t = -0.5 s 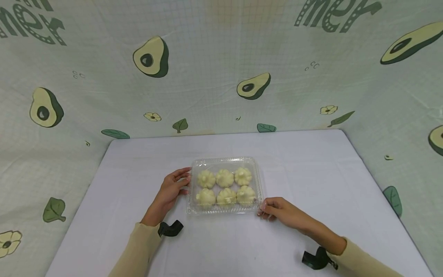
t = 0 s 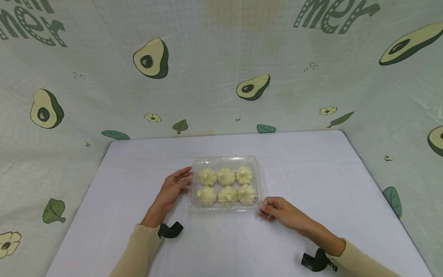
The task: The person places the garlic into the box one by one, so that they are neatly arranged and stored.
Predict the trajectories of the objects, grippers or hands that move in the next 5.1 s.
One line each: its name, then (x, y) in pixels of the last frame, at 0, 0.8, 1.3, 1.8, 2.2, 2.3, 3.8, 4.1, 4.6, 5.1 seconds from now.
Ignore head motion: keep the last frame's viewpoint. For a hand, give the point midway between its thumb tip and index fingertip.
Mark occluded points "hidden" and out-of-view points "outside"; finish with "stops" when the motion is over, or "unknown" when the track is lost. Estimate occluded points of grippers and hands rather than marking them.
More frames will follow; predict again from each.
left hand: (190, 174) (190, 197) (193, 212) (195, 213) stops

